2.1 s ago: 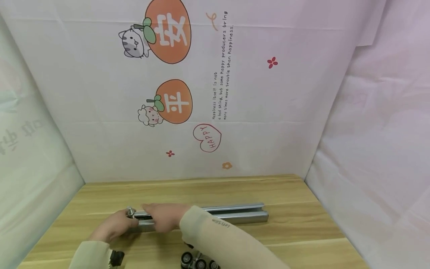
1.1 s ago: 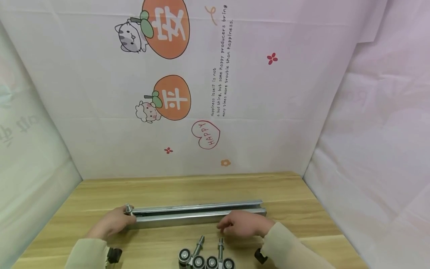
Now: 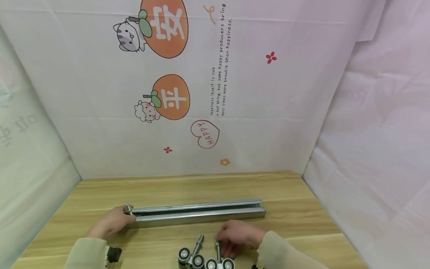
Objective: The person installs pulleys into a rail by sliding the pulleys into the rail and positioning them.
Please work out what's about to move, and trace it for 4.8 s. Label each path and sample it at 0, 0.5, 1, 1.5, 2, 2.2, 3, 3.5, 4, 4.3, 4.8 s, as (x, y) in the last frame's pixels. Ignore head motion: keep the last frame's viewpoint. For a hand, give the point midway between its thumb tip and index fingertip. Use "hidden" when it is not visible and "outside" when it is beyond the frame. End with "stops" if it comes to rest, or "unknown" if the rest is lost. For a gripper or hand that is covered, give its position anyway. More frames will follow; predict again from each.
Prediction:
four-wheel metal pulley with bolt: (220, 259) (220, 260) (220, 260) (228, 254) (236, 250) (243, 246) (260, 237) (269, 233) (276, 229) stops
right hand: (221, 241) (219, 243) (220, 241) (228, 231) (237, 226) (243, 223) (261, 214) (269, 211) (277, 209) (279, 208) (281, 215)

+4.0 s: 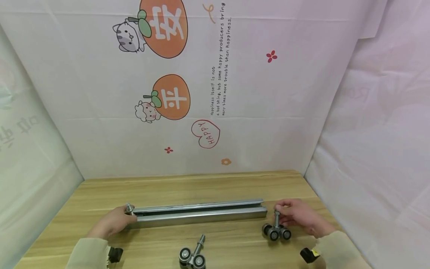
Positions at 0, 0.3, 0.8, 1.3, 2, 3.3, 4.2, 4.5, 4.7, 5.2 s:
four-wheel metal pulley with bolt: (277, 229) (277, 228) (277, 229) (276, 229) (279, 219) (274, 207) (270, 207) (269, 207) (266, 206) (260, 205)
right hand: (278, 209) (280, 208) (282, 215) (280, 219) (284, 207) (280, 196) (273, 193) (272, 195) (271, 195) (265, 196)

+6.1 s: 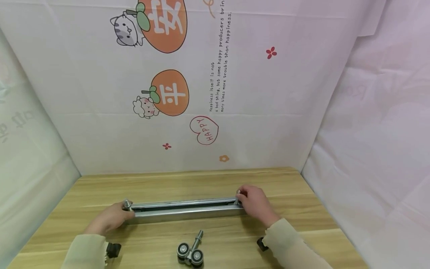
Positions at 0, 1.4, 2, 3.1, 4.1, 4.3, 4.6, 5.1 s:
four-wheel metal pulley with bolt: (237, 201) (201, 204) (193, 204) (187, 202) stops
right hand: (241, 194) (203, 198) (195, 199) (190, 199) (208, 226) (207, 227) (205, 229) (204, 233)

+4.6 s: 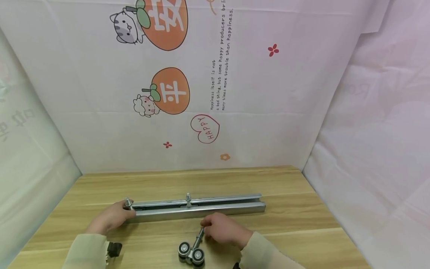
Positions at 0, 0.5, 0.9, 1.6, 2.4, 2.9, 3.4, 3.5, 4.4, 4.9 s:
four-wheel metal pulley with bolt: (193, 250) (192, 251) (192, 251) (191, 254) (202, 243) (213, 235) (217, 234) (218, 236) (218, 238) (223, 234)
right hand: (206, 228) (205, 232) (201, 233) (198, 234) (208, 222) (217, 216) (218, 218) (219, 220) (219, 230) (225, 222)

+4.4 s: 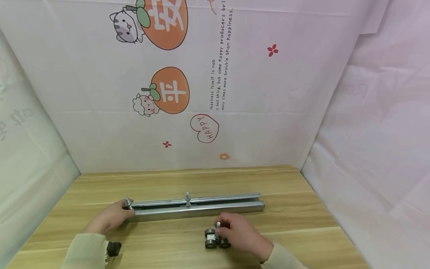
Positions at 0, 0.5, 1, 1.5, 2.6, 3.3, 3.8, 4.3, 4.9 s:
four-wheel metal pulley with bolt: (217, 237) (223, 233) (234, 229) (246, 224) (265, 216) (274, 209) (273, 203) (268, 201) (262, 200)
right hand: (219, 229) (225, 221) (237, 216) (250, 211) (271, 204) (281, 199) (280, 193) (273, 191) (266, 191)

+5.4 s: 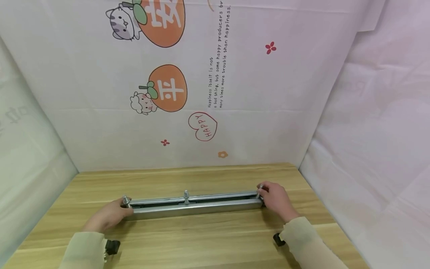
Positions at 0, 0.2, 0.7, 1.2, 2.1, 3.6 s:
four-wheel metal pulley with bolt: (258, 197) (256, 197) (252, 196) (242, 196) (248, 195) (250, 196)
right hand: (262, 188) (260, 188) (256, 189) (245, 190) (252, 189) (254, 190)

